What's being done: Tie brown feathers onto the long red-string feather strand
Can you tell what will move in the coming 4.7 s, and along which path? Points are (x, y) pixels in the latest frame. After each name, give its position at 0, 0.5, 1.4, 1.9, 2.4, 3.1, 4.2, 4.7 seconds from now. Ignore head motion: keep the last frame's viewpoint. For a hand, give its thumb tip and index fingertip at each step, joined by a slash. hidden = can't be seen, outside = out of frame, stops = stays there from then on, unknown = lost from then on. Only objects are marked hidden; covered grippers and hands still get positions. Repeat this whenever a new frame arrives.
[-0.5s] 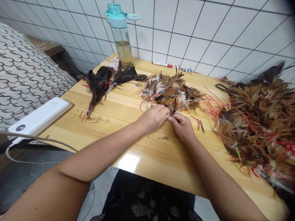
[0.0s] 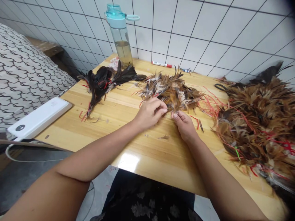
left hand: (166, 110)/(166, 110) (171, 115)/(167, 116) (168, 114)/(168, 114) (150, 110)/(160, 110) (160, 108)/(159, 108) (166, 110)/(163, 109) (165, 105)/(160, 106) (164, 119)/(164, 118)
right hand: (173, 114)/(173, 119) (168, 117)/(167, 123) (172, 113)/(172, 119) unknown

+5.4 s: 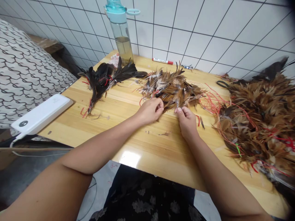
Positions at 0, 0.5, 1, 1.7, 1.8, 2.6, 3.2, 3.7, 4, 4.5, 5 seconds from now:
small bunch of brown feathers: (181, 99) (174, 101) (173, 102) (180, 100) (179, 100) (175, 101) hidden hidden hidden (188, 99) (182, 100)
left hand: (162, 109)/(162, 110) (170, 111)/(167, 110) (171, 113)/(169, 111) (157, 107)/(161, 110) (157, 108)/(159, 110) (170, 111)/(168, 108) (161, 102)/(163, 101) (163, 112)/(163, 110) (158, 109)/(159, 111) (163, 110)/(164, 111) (158, 110)/(162, 111)
right hand: (177, 108)/(175, 113) (171, 111)/(173, 118) (170, 113)/(173, 119) (175, 109)/(174, 113) (175, 109)/(173, 113) (171, 112)/(173, 118) unknown

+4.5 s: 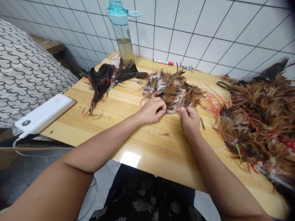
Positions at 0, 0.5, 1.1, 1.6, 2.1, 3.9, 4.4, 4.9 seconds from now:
small bunch of brown feathers: (189, 99) (183, 100) (180, 101) (174, 103) (173, 104) (184, 100) (177, 102) (181, 101)
left hand: (164, 111)/(165, 112) (159, 110)/(163, 112) (164, 116)/(166, 116) (168, 114)/(166, 115) (169, 113)/(167, 114) (164, 106)/(164, 105) (163, 106)/(164, 107) (165, 109)/(167, 110)
right hand: (181, 107)/(179, 112) (178, 109)/(176, 113) (177, 110)/(178, 117) (174, 112)/(177, 119) (168, 115)/(172, 121) (178, 108)/(177, 114) (173, 112)/(175, 119) (176, 111)/(177, 116)

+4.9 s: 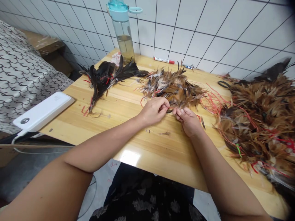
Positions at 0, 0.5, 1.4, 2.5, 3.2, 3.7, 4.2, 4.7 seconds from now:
small bunch of brown feathers: (182, 99) (181, 99) (186, 99) (179, 101) (179, 100) (175, 99) (175, 100) (182, 99)
left hand: (165, 108)/(168, 109) (167, 106)/(167, 104) (163, 110)/(166, 111) (171, 105)/(165, 105) (175, 115)/(168, 113) (172, 114)/(167, 111) (172, 114)/(170, 112) (171, 109)/(168, 108)
right hand: (176, 110)/(177, 115) (176, 109)/(179, 115) (181, 107)/(187, 113) (176, 111)/(176, 115) (176, 109)/(177, 116) (174, 109)/(175, 117) (174, 109)/(175, 118) (177, 109)/(177, 111)

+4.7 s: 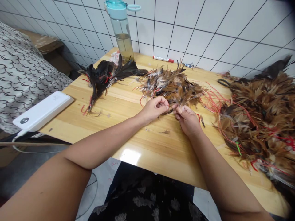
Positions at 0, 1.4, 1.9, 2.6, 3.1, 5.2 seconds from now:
small bunch of brown feathers: (182, 98) hidden (172, 101) (178, 98) hidden (199, 93)
left hand: (170, 108)/(167, 107) (167, 106)/(170, 105) (175, 111)/(170, 111) (171, 107)/(170, 104) (171, 113)/(170, 110) (185, 104)/(184, 105)

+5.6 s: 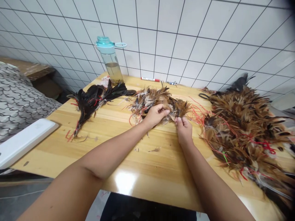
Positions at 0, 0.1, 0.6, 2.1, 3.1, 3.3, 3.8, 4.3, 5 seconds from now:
left hand: (170, 112)/(169, 112) (171, 112)/(169, 112) (168, 112)/(167, 110) (174, 115)/(170, 115) (166, 117)/(171, 116) (169, 118)/(172, 117) (169, 120)/(169, 121) stops
right hand: (178, 117)/(175, 122) (177, 117)/(175, 122) (178, 117)/(176, 122) (174, 119)/(175, 125) (178, 116)/(175, 121) (178, 117)/(175, 121) (179, 117)/(176, 120) (178, 118)/(178, 124) (171, 121)/(170, 125)

